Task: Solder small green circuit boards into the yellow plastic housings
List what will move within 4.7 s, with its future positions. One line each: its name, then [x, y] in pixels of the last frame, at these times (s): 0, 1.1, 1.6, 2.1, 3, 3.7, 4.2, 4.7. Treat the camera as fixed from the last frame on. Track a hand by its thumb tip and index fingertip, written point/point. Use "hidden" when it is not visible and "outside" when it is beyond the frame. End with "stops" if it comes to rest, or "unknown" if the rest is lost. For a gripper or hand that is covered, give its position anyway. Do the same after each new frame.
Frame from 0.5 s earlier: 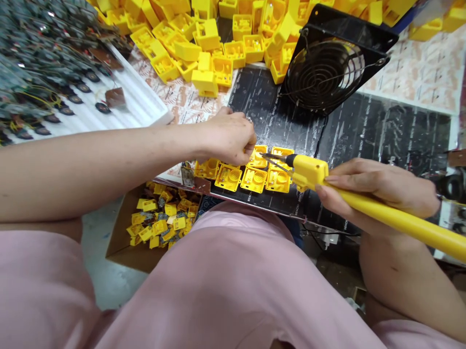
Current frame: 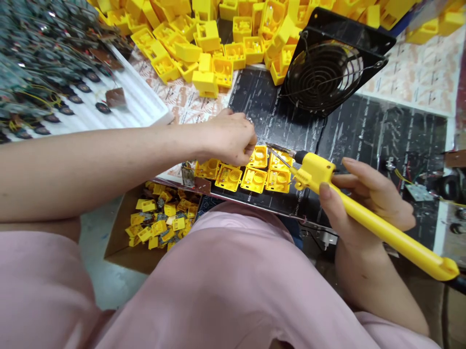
yellow soldering iron: hidden [328, 207] [356, 206] [357, 214] [357, 226] [333, 232] [348, 236] [353, 235]
left hand: [242, 155]/[238, 156] [245, 148]/[239, 150] [246, 150]/[243, 153] [129, 68]/[124, 75] [237, 175]/[237, 181] [246, 167]/[241, 169] [246, 166]/[240, 168] [244, 169]/[241, 176]

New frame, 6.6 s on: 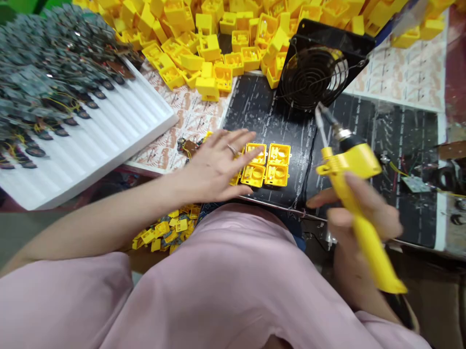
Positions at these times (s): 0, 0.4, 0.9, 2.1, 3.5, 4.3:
yellow soldering iron: [313, 174] [285, 152] [302, 158] [353, 175] [380, 203] [342, 203]
brown-backed circuit board with wires: hidden hidden hidden [270, 182] [251, 154] hidden
yellow plastic housing: [276, 175] [269, 176] [264, 179] stops
yellow plastic housing: [279, 154] [272, 154] [267, 158] stops
yellow plastic housing: [253, 175] [252, 175] [242, 175] stops
yellow plastic housing: [256, 153] [257, 153] [245, 151] stops
left hand: [247, 184]/[256, 149] [257, 188]/[269, 154] [116, 49]/[113, 61] [265, 175]/[270, 172] [251, 155]/[248, 158] [251, 157]/[246, 160]

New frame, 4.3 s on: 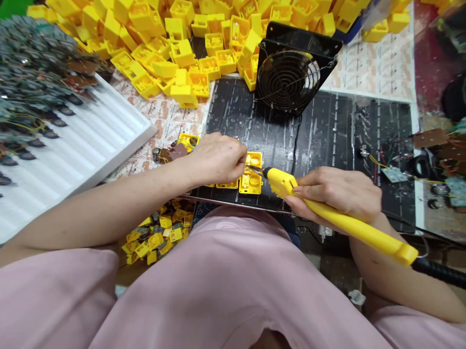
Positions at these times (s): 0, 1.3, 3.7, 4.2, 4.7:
yellow soldering iron: [320, 207] [327, 204] [334, 209] [334, 177] [337, 192]
green circuit board with wires: hidden hidden hidden [256, 179] [281, 193]
left hand: [236, 162]/[232, 165] [239, 154]/[238, 157] unknown
right hand: [283, 196]/[295, 206] [300, 191]/[315, 178] [310, 194]/[338, 171] [295, 196]/[307, 182] [284, 197]/[279, 204]

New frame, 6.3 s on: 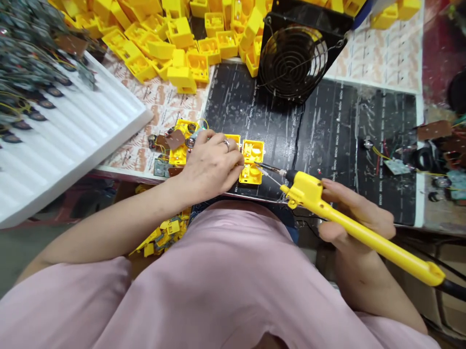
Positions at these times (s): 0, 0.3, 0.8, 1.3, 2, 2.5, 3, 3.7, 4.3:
yellow soldering iron: [335, 215] [327, 226] [324, 228] [341, 222] [340, 226] [332, 233] [338, 230] [336, 233] [340, 232]
left hand: [242, 162]/[236, 168] [242, 168]/[235, 178] [243, 169]/[233, 176] [244, 168]/[232, 177] [242, 171]/[234, 181] [241, 168]/[232, 176] stops
right hand: [319, 227]/[325, 187] [298, 216]/[307, 219] [295, 221]/[303, 223] [310, 210]/[319, 206] [310, 214]/[320, 201] [297, 218]/[308, 224] [308, 217]/[314, 224] [298, 222]/[310, 221] [305, 218]/[312, 223]

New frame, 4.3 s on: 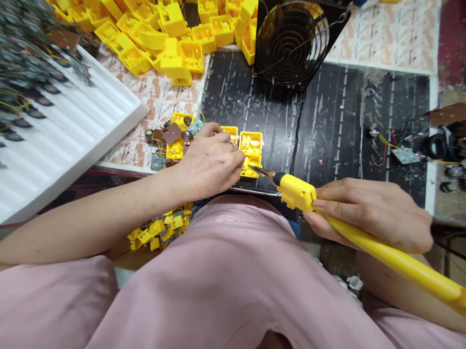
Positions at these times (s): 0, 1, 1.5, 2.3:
yellow soldering iron: [339, 223] [316, 216] [333, 213] [359, 207]
left hand: [238, 159]/[226, 170] [240, 153]/[231, 162] [240, 152]/[231, 161] [227, 173]/[241, 145]
right hand: [303, 210]/[310, 214] [286, 201]/[296, 209] unknown

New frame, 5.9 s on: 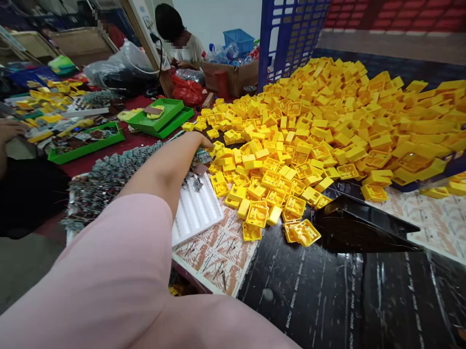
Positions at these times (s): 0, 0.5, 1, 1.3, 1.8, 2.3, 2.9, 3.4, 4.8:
yellow soldering iron: hidden hidden hidden [327, 237] [357, 320] [348, 317] [344, 313] [321, 256] [332, 229]
yellow plastic housing: hidden hidden hidden [274, 234] [276, 300] [270, 303] [274, 308] stops
yellow plastic housing: hidden hidden [308, 246] [308, 246] [318, 330] [314, 327] [303, 335] stops
yellow plastic housing: hidden hidden hidden hidden [279, 242] [279, 242] [279, 242] [274, 269] [277, 277]
yellow plastic housing: hidden hidden hidden hidden [309, 257] [309, 257] [309, 257] [319, 295] [304, 294]
yellow plastic housing: hidden hidden hidden hidden [270, 241] [270, 241] [270, 241] [270, 241] [280, 249]
yellow plastic housing: hidden hidden hidden hidden [295, 249] [295, 249] [295, 249] [309, 254] [307, 264]

